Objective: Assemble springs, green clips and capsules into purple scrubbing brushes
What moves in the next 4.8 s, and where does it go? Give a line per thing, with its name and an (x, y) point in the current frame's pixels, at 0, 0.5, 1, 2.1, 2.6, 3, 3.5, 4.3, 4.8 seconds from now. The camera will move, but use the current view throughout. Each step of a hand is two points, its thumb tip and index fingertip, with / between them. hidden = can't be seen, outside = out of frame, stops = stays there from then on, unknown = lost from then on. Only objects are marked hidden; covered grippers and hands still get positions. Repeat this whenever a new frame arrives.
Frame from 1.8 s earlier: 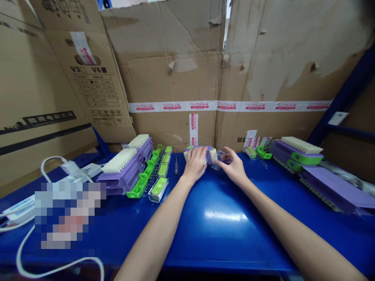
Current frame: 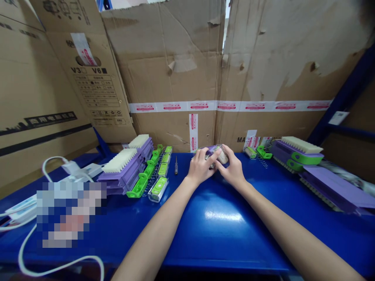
purple scrubbing brush: (213, 154) (207, 153) (207, 157) (213, 163) (214, 165) (214, 159) (212, 154) (218, 160) (219, 160)
purple scrubbing brush: (337, 190) (337, 190) (337, 190) (337, 190) (337, 190) (337, 190) (337, 190) (337, 190) (289, 193)
clear plastic cap: (221, 155) (196, 144) (192, 147) (195, 154) (194, 155) (194, 155) (192, 153) (201, 153) (202, 154)
left hand: (213, 164)/(218, 151) (207, 151)/(192, 138) (206, 150)/(191, 141) (203, 150)/(196, 151) (199, 150)/(193, 152) (202, 152)/(195, 150) (199, 149)/(193, 148) (214, 162)/(205, 152) (214, 161)/(207, 152)
right hand: (216, 160)/(223, 144) (211, 166)/(219, 145) (214, 166)/(217, 149) (228, 153)/(227, 151) (231, 154)/(229, 154) (231, 151)/(229, 153) (221, 160)/(224, 148) (237, 147)/(239, 144) unknown

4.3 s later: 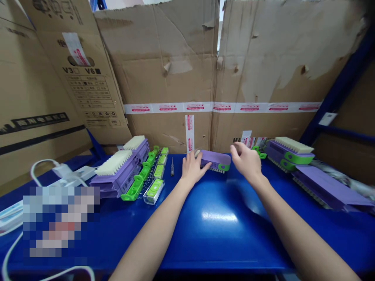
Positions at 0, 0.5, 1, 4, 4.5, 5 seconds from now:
purple scrubbing brush: (214, 161) (215, 161) (226, 160) hidden hidden (326, 189)
purple scrubbing brush: (329, 188) (283, 192) (248, 195) (220, 192) stops
clear plastic cap: (197, 154) (199, 154) (209, 154) hidden hidden hidden
left hand: (210, 162)/(202, 153) (210, 162)/(204, 153) (210, 159)/(207, 152) (202, 152)/(204, 159) stops

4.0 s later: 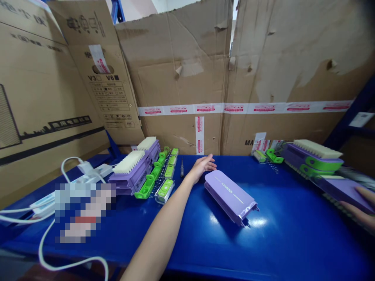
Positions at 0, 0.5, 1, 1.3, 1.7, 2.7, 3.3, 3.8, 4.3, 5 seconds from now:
purple scrubbing brush: (230, 197) (230, 197) (230, 197) (223, 174) (223, 160) (214, 157) stops
left hand: (212, 154)/(214, 161) (212, 154)/(214, 161) (212, 154)/(214, 161) (210, 153)/(213, 159) (204, 152)/(204, 155) (206, 153)/(205, 156) (208, 153)/(206, 158) (203, 158)/(202, 163) (204, 161)/(203, 165) (206, 161)/(203, 166)

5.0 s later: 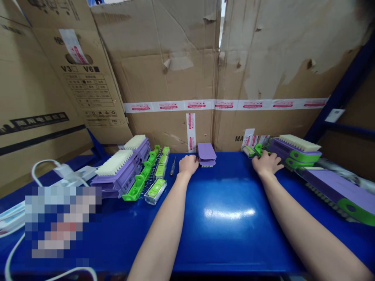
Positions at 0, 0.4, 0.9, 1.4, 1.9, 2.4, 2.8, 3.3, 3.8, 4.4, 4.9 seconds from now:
purple scrubbing brush: (206, 154) (206, 154) (206, 154) (206, 154) (214, 154) (213, 155) (210, 153) (210, 153) (215, 161) (212, 159) (207, 159)
green U-shaped clip: (261, 149) (261, 149) (259, 151) (253, 142) (234, 147) (244, 147) (230, 162) (227, 160) (231, 162) (228, 165) (223, 164)
left hand: (198, 159)/(196, 163) (198, 159)/(196, 163) (198, 160)/(196, 163) (197, 158)/(195, 163) (209, 161)/(200, 148) (211, 162)/(204, 151) (210, 158)/(203, 151) (211, 158)/(206, 153) (213, 159)/(208, 155) (220, 169)/(213, 154) (223, 172)/(215, 152)
right hand: (258, 157)/(262, 154) (259, 154)/(264, 153) (257, 155)/(269, 152) (248, 150)/(262, 136) (234, 150)/(242, 137) (246, 147)/(254, 140) (235, 155)/(230, 153) (230, 154)/(227, 148) (230, 151)/(228, 148) (225, 155)/(221, 153) (223, 154)/(220, 152)

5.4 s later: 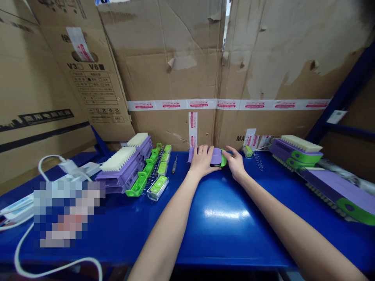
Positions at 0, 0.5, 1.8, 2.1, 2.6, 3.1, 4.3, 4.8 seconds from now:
purple scrubbing brush: (206, 156) (205, 159) (207, 152) (204, 151) (206, 157) (205, 164) (203, 155) (201, 148)
green U-shaped clip: (222, 160) (221, 160) (213, 144) (201, 139) (196, 148) hidden hidden (192, 153)
left hand: (220, 169)/(214, 147) (214, 166)/(213, 151) (217, 151)/(205, 142) (202, 139)/(199, 140) (200, 143)/(193, 141) (207, 151)/(207, 152) (209, 155)/(201, 148) (216, 162)/(211, 154)
right hand: (223, 151)/(225, 146) (221, 154)/(222, 144) (216, 156)/(218, 144) (214, 157)/(217, 146) (206, 161)/(214, 147) (229, 154)/(230, 146) (241, 153)/(242, 150) (240, 156)/(240, 154)

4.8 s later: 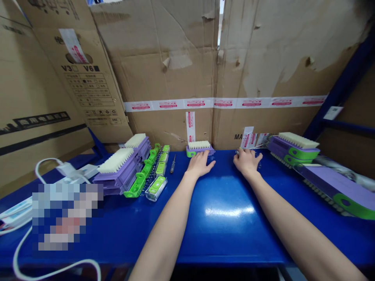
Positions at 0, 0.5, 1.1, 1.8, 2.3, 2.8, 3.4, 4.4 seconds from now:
small flat green clip: hidden hidden (214, 165) (208, 163) (200, 155) (201, 157) (201, 161) (204, 158)
metal coil spring: (257, 159) (257, 159) (257, 159) hidden hidden (211, 158) (210, 158) (226, 153)
left hand: (214, 161)/(209, 153) (211, 162)/(206, 156) (213, 164)/(209, 156) (210, 165)/(206, 161) (200, 154)/(201, 153) (202, 150)/(203, 156) (205, 154)/(204, 160) (203, 159)/(208, 152)
right hand: (238, 155)/(238, 152) (238, 155)/(240, 154) (222, 158)/(217, 157) (251, 147)/(249, 140) (209, 167)/(200, 161) (213, 162)/(212, 151) (206, 161)/(210, 149) (209, 158)/(210, 157)

